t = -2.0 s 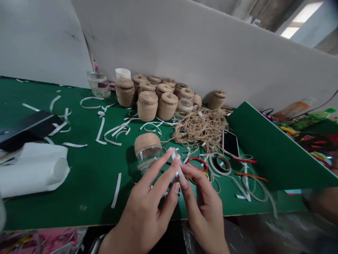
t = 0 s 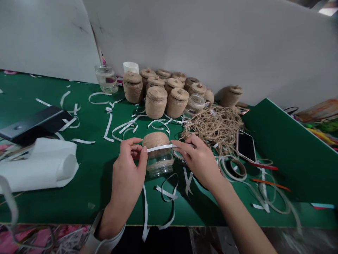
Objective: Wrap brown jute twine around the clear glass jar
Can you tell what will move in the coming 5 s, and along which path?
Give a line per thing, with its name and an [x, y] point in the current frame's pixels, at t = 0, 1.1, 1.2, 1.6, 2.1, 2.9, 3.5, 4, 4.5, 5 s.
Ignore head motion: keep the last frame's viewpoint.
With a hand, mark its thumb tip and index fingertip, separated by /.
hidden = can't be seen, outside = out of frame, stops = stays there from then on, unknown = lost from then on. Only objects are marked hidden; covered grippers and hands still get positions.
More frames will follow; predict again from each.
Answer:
glass jar half wrapped in twine: [158, 153] [158, 153] [160, 153] [147, 150] [144, 148] [168, 139] [180, 153] [191, 157] [187, 154] [181, 152]
thin roll of white double-sided tape: [182, 152] [181, 150] [180, 149] [193, 168] [176, 179] hidden hidden [160, 175] [154, 176] [153, 181]
white tape backing strip: [159, 147] [162, 146] [162, 146] [160, 136] [156, 131] [170, 124] [184, 149] [200, 152] [188, 154] [183, 154]
left hand: [144, 148]/[140, 142] [167, 182]/[164, 136] [160, 173]/[165, 135] [145, 162]/[147, 123] [138, 160]/[140, 119] [168, 160]/[176, 117] [186, 203]/[173, 107] [170, 165]/[166, 173] [168, 168]/[171, 168] [165, 166]/[165, 165]
right hand: [178, 148]/[171, 142] [178, 149]/[168, 142] [181, 148]/[169, 140] [198, 153]/[183, 147] [183, 164]/[171, 151] [186, 169]/[174, 152] [191, 148]/[173, 155] [209, 143]/[178, 158] [195, 148]/[181, 159] [178, 158]/[176, 151]

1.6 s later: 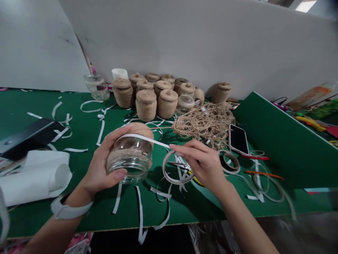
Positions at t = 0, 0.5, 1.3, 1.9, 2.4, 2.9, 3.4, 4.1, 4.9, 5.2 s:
glass jar half wrapped in twine: [132, 153] [128, 152] [147, 142] [161, 153] [173, 156] [168, 153] [164, 152] [168, 150] [166, 150] [181, 137]
thin roll of white double-sided tape: [178, 167] [162, 179] hidden hidden [148, 176] [141, 178] [142, 183] [146, 174] [150, 189] [136, 179]
white tape backing strip: [145, 138] [140, 134] [152, 127] [170, 149] [186, 150] [175, 154] [171, 154] [177, 155] [177, 160] [189, 146]
left hand: [132, 165]/[132, 127] [120, 163]/[124, 124] [153, 161]/[156, 119] [167, 200]/[152, 110] [159, 165]/[157, 174] [156, 169]/[161, 168] [155, 167]/[156, 166] [153, 173]/[156, 166] [157, 174]/[158, 179] [145, 161]/[150, 156]
right hand: [185, 152]/[169, 147] [171, 164]/[157, 152] [171, 168]/[161, 152] [175, 147]/[161, 156] [193, 140]/[167, 158] [180, 147]/[170, 159] [165, 158]/[165, 151] [163, 161]/[172, 147] [158, 162]/[173, 137] [175, 143]/[182, 127]

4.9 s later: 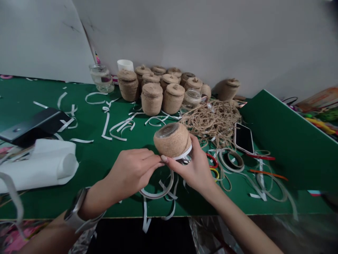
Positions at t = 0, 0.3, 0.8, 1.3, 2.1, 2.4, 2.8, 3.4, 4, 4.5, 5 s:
glass jar half wrapped in twine: [174, 143] [190, 131] [176, 126] [169, 130] [169, 134] [166, 136] [161, 132] [161, 133] [160, 133] [161, 135] [164, 149]
thin roll of white double-sided tape: [157, 181] [143, 171] [144, 143] stops
white tape backing strip: [183, 155] [197, 141] [170, 132] [165, 137] [166, 137] [168, 138] [167, 134] [167, 135] [167, 137] [167, 137] [165, 153]
left hand: [164, 167]/[163, 172] [152, 154]/[155, 150] [159, 127]/[150, 104] [163, 135]/[153, 114] [161, 133]/[155, 120] [161, 132]/[164, 129] [161, 130]/[156, 125] [162, 132]/[156, 123] [164, 136]/[154, 126] [165, 134]/[156, 124] [165, 133]/[166, 129]
right hand: [164, 155]/[179, 131] [183, 137]/[189, 122] [179, 127]/[173, 118] [168, 132]/[168, 121] [171, 131]/[167, 127] [175, 130]/[169, 127] [180, 131]/[190, 124] [173, 136]/[174, 134] [170, 140]/[170, 137] [178, 134]/[180, 127] [170, 148]/[169, 131]

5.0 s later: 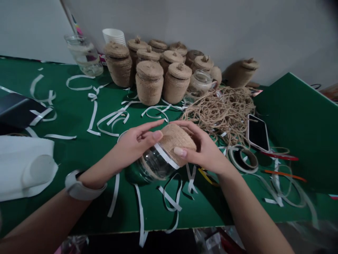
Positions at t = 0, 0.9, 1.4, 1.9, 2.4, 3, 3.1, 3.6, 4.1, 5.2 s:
glass jar half wrapped in twine: [165, 152] [163, 133] [163, 134] [162, 135] [159, 136] [161, 135] [161, 135] [162, 135] [164, 134] [166, 133]
white tape backing strip: [166, 156] [176, 131] [176, 133] [173, 136] [168, 140] [172, 138] [172, 138] [172, 138] [175, 138] [176, 139]
left hand: [166, 131]/[166, 124] [165, 137]/[151, 106] [165, 135]/[152, 107] [159, 140]/[145, 103] [156, 147]/[142, 104] [158, 140]/[150, 105] [158, 140]/[149, 105] [157, 139]/[149, 104] [159, 141]/[151, 103] [162, 144]/[152, 102]
right hand: [173, 152]/[171, 127] [168, 134]/[177, 129] [168, 136]/[172, 121] [161, 142]/[172, 120] [154, 148]/[172, 120] [160, 141]/[175, 121] [160, 141]/[175, 121] [159, 143]/[175, 120] [160, 144]/[177, 120] [162, 143]/[180, 119]

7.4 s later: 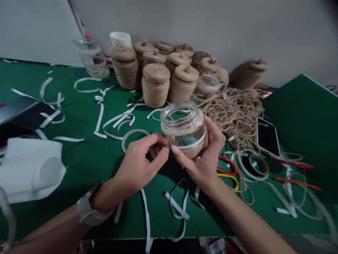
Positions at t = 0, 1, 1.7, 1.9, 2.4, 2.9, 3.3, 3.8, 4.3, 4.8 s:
glass jar half wrapped in twine: [185, 131] [182, 132] [186, 132] [194, 128] [184, 130] [185, 131] [184, 131] [170, 140] [186, 126] [162, 142]
white tape backing strip: [191, 145] [190, 149] [166, 142] [156, 129] [194, 133] [191, 134] [153, 132] [126, 116] [76, 129] [134, 186]
left hand: [168, 147]/[168, 150] [168, 150]/[167, 150] [160, 146]/[158, 151] [139, 128]/[130, 137] [170, 157]/[168, 128] [178, 167]/[180, 140] [155, 127]/[155, 126] [101, 90]/[100, 113] [95, 112]/[75, 85] [121, 101]/[150, 112]
right hand: [171, 150]/[207, 119] [169, 153]/[203, 121] [193, 137]/[196, 118] [217, 124]/[187, 117] [177, 153]/[193, 118] [175, 148]/[195, 118] [193, 144]/[185, 117] [173, 156]/[178, 123] [181, 142]/[204, 117] [174, 157]/[170, 152]

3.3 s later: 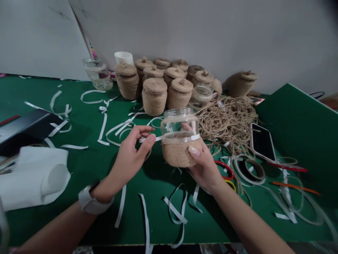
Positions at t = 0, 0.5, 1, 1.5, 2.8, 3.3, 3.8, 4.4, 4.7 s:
glass jar half wrapped in twine: [181, 138] [168, 146] [181, 134] [161, 148] [166, 155] [147, 140] [153, 144] [159, 149] [149, 145]
strand of brown jute twine: hidden hidden hidden hidden hidden [177, 130] [177, 147] [183, 146] [173, 143]
white tape backing strip: [153, 139] [129, 126] [85, 137] [136, 188] stops
left hand: [154, 135]/[155, 133] [109, 104]/[107, 123] [102, 122]/[87, 100] [125, 114]/[150, 121] [175, 187]/[166, 122] [129, 119]/[141, 125] unknown
right hand: [188, 149]/[182, 124] [172, 161]/[174, 131] [179, 148]/[196, 126] [172, 162]/[168, 157] [170, 158]/[160, 158] [177, 153]/[184, 123] [179, 148]/[176, 150] [187, 139]/[188, 149] [179, 140]/[176, 147]

